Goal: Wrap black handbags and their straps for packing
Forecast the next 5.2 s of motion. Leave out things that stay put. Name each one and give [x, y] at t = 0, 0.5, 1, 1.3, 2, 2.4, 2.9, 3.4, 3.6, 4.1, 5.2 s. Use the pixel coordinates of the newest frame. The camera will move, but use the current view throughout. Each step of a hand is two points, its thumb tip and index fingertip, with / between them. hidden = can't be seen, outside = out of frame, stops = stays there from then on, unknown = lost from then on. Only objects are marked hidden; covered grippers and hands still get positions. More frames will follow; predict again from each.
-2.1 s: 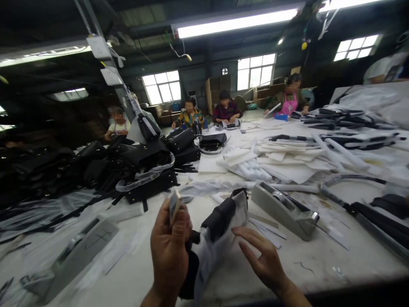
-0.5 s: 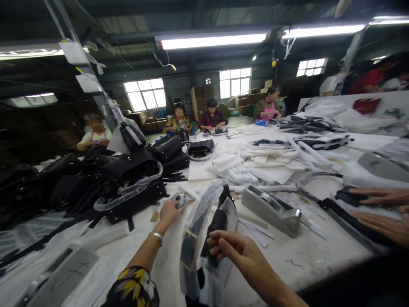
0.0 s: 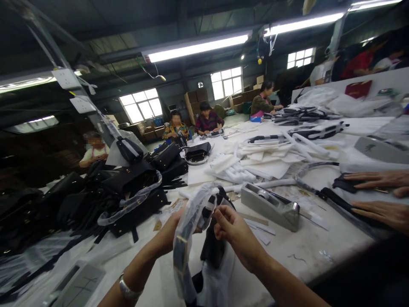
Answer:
black handbag wrapped in white foam: [211, 252] [214, 273] [217, 303] [216, 303] [217, 277] [208, 264] [208, 237] [211, 239] [213, 240] [208, 242] [208, 247]
coiled strap in plastic wrap: [206, 213] [208, 220] [199, 233] [198, 233] [190, 219] [191, 215] [186, 189] [196, 201] [196, 202] [195, 202] [197, 211]
paper band strip: hidden hidden hidden hidden hidden hidden [240, 214] [249, 216] [250, 214] [222, 206] [191, 192]
left hand: [203, 227]/[204, 224] [187, 224]/[192, 215] [195, 229]/[196, 219] [192, 229]/[189, 220] [183, 215]/[188, 205] [184, 212]/[187, 201] [181, 189]/[185, 182] [191, 198]/[196, 195] [192, 199]/[197, 196] [190, 197]/[196, 194] [203, 201]/[178, 176]
right hand: [215, 210]/[210, 212] [210, 222]/[203, 228] [202, 227]/[191, 231] [198, 228]/[188, 232] [242, 212]/[238, 210] [246, 218]/[248, 214] [244, 216]/[247, 211] [251, 215]/[247, 216] [255, 214]/[250, 215] [235, 211]/[232, 213] [204, 199]/[199, 200]

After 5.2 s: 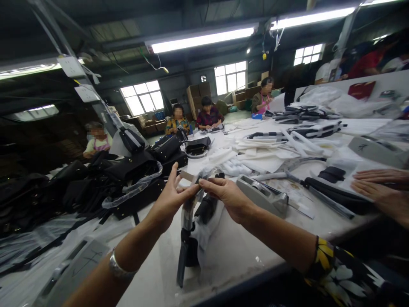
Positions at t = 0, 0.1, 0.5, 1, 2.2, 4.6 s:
black handbag wrapped in white foam: [201, 223] [199, 228] [204, 226] [200, 232] [212, 231] [202, 230]
coiled strap in plastic wrap: [194, 194] [193, 198] [197, 194] [202, 187] [202, 193] [179, 201]
paper band strip: [189, 177] [187, 180] [194, 185] [197, 186] [195, 190] [174, 198]
left hand: [199, 185]/[178, 165] [198, 184]/[175, 167] [198, 186]/[188, 172] [201, 189]/[198, 181] [197, 201]/[192, 186] [178, 194]/[175, 194]
right hand: [200, 183]/[196, 185] [201, 182]/[196, 187] [210, 190]/[203, 185] [201, 185]/[199, 189] [201, 193]/[198, 192] [291, 205]/[291, 209]

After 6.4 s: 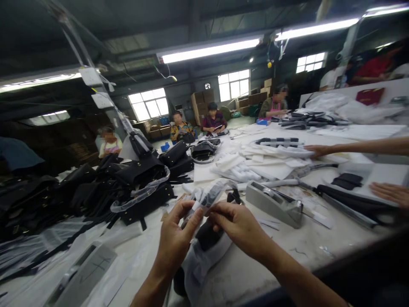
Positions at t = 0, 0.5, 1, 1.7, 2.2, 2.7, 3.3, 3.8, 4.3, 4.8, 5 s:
black handbag wrapped in white foam: [204, 252] [230, 235] [218, 237] [212, 255] [209, 235] [220, 228] [229, 223] stops
coiled strap in plastic wrap: [201, 211] [204, 211] [207, 210] [204, 215] [205, 205] [211, 201] [216, 198] [216, 198] hidden hidden hidden
paper band strip: [197, 207] [195, 212] [200, 214] [198, 212] [217, 208] [218, 199] [220, 192] [220, 192] hidden hidden hidden
brown hang tag with string: hidden hidden hidden hidden hidden [176, 202] [176, 197] [192, 168] [214, 178] [250, 181] [256, 186]
right hand: [209, 215]/[201, 215] [206, 222]/[203, 213] [207, 217]/[211, 202] [208, 212]/[206, 193] [217, 200]/[217, 184] unknown

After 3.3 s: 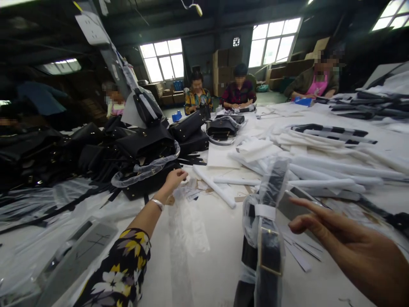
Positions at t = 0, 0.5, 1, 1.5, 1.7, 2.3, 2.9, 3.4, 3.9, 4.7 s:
brown hang tag with string: [187, 182] [227, 166] [319, 234] outside outside outside outside outside outside outside
left hand: [190, 173]/[189, 174] [216, 132]/[214, 130] [380, 142]/[338, 127] unknown
right hand: [300, 219]/[293, 201] [265, 156]/[250, 141] [367, 174]/[297, 164] unknown

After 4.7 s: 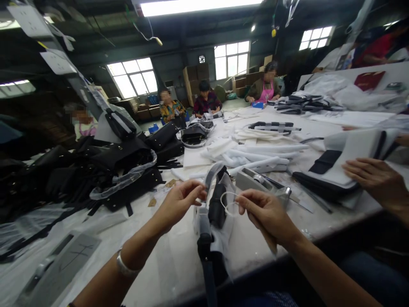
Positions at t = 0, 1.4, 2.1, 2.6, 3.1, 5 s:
black handbag wrapped in white foam: [215, 222] [215, 222] [215, 222] [215, 222] [206, 231] [336, 89]
brown hang tag with string: [267, 235] [205, 217] [199, 221] [196, 228] [187, 226] hidden
left hand: [207, 191]/[208, 194] [190, 228]/[187, 208] [192, 224]/[175, 203] [197, 234]/[199, 206] [159, 248]/[161, 210] unknown
right hand: [238, 200]/[238, 207] [218, 236]/[211, 217] [209, 225]/[203, 227] [204, 228]/[194, 229] [200, 227]/[188, 217] [310, 104]/[298, 110]

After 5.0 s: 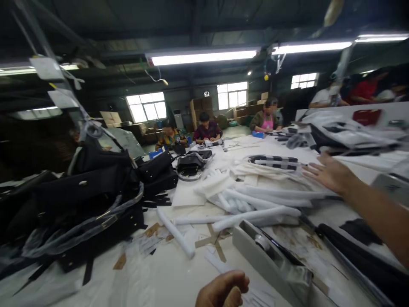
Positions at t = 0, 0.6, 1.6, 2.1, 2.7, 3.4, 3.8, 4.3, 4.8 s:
black handbag with gold clasp: [190, 164] [190, 164] [169, 271] outside outside outside outside outside outside
right hand: [313, 149]/[300, 154] [191, 178]/[192, 176] [132, 126]/[149, 135] unknown

